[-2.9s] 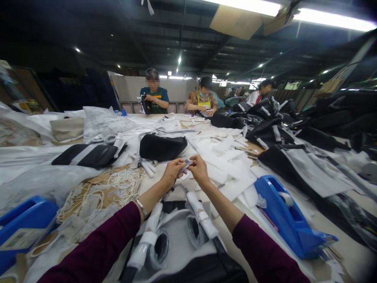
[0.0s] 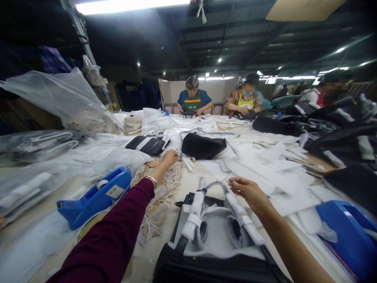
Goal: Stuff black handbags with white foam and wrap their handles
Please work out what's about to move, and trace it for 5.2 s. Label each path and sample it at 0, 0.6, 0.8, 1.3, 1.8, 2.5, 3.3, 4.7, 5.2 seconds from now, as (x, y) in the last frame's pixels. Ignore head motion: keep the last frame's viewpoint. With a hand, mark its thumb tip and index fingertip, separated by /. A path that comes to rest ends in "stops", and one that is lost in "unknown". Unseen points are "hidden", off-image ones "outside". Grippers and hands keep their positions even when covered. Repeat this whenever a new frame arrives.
black handbag with wrapped handles: (215, 248) (215, 248) (215, 248) (215, 248) (215, 248) (218, 259) (218, 257) (230, 269) (230, 269)
brown hang tag with string: hidden (181, 154) (180, 146) (216, 165) (252, 179) hidden hidden hidden (232, 181)
left hand: (181, 158)/(179, 159) (184, 141)/(181, 143) (181, 129)/(179, 131) (226, 149)/(236, 138) (239, 144)/(240, 136) unknown
right hand: (231, 183)/(230, 182) (235, 183)/(233, 181) (236, 182)/(235, 180) (223, 148)/(221, 139) (259, 155)/(251, 158) (229, 190)/(229, 189) (228, 192)/(226, 190) (240, 186)/(231, 179) (236, 180)/(236, 179)

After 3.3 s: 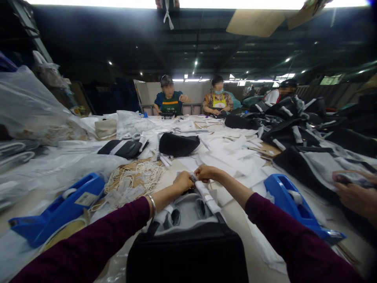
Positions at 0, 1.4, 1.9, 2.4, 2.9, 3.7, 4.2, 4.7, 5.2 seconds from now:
black handbag with wrapped handles: (187, 236) (190, 237) (190, 237) (190, 237) (190, 237) (190, 237) (190, 237) (185, 243) (183, 229)
brown hang tag with string: hidden hidden (199, 171) (194, 175) (206, 169) (221, 168) (211, 178) (211, 178) hidden
left hand: (193, 188)/(194, 186) (193, 172)/(188, 169) (190, 173)/(188, 168) (192, 172)/(191, 165) (200, 166)/(203, 168) (202, 177)/(204, 176) (186, 170)/(188, 164) (162, 211)/(161, 198) (160, 196)/(157, 186)
right hand: (199, 181)/(197, 180) (205, 175)/(199, 170) (202, 170)/(203, 169) (198, 175)/(200, 175) (203, 176)/(202, 171) (218, 165)/(215, 167) (220, 175)/(221, 170) (217, 220)/(214, 210) (216, 200)/(216, 192)

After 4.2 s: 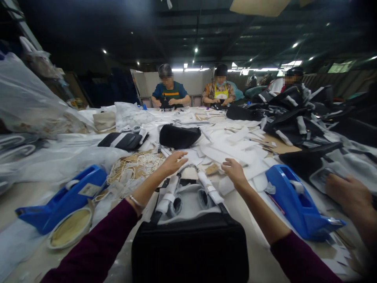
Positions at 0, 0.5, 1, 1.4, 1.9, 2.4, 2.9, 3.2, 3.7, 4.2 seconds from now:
black handbag with wrapped handles: (190, 230) (187, 229) (185, 216) (167, 222) (171, 220) (174, 219) (177, 219) (180, 220) (192, 216) (190, 218)
left hand: (187, 161)/(190, 155) (164, 200)/(163, 188) (162, 186)/(159, 177) (149, 203)/(155, 203) (195, 228)/(191, 219) (191, 223)/(192, 205) (191, 222)/(193, 218) (191, 226)/(206, 210) (199, 234)/(218, 204) (199, 234)/(216, 202)
right hand: (222, 165)/(223, 161) (218, 208)/(215, 199) (218, 189)/(218, 182) (195, 200)/(185, 204) (194, 199)/(190, 207) (198, 203)/(197, 214) (218, 184)/(215, 184) (223, 199)/(222, 194) (228, 198)/(220, 197) (228, 200)/(221, 200)

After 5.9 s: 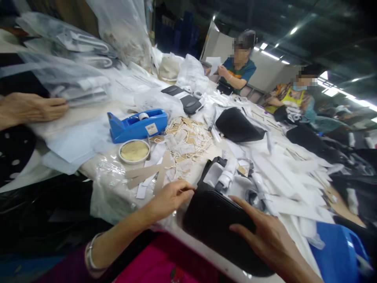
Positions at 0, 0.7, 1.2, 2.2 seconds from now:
black handbag with wrapped handles: (229, 214) (227, 208) (228, 212) (236, 217)
left hand: (189, 186)/(194, 187) (195, 193)/(210, 202) (205, 194)/(200, 183) (207, 191)/(211, 186)
right hand: (233, 220)/(229, 197) (229, 218)/(225, 202) (230, 219)/(225, 205) (213, 216)/(202, 202)

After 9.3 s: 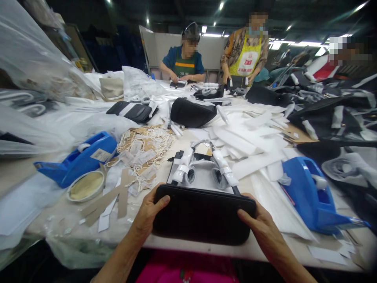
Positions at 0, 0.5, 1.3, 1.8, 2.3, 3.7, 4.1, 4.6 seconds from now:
black handbag with wrapped handles: (204, 200) (202, 198) (201, 197) (199, 200) (199, 201) (202, 193) (200, 185) (193, 179)
left hand: (169, 198)/(168, 191) (174, 190)/(174, 192) (191, 197)/(203, 185) (196, 200)/(212, 188) (190, 192)/(198, 184) (206, 158)/(208, 158) (206, 161)/(207, 160) (210, 159)/(211, 150)
right hand: (239, 210)/(236, 202) (231, 201)/(233, 201) (225, 194)/(227, 192) (222, 172)/(223, 170) (204, 183)/(194, 179) (198, 184)/(188, 180) (202, 185)/(193, 188) (177, 132)/(175, 131)

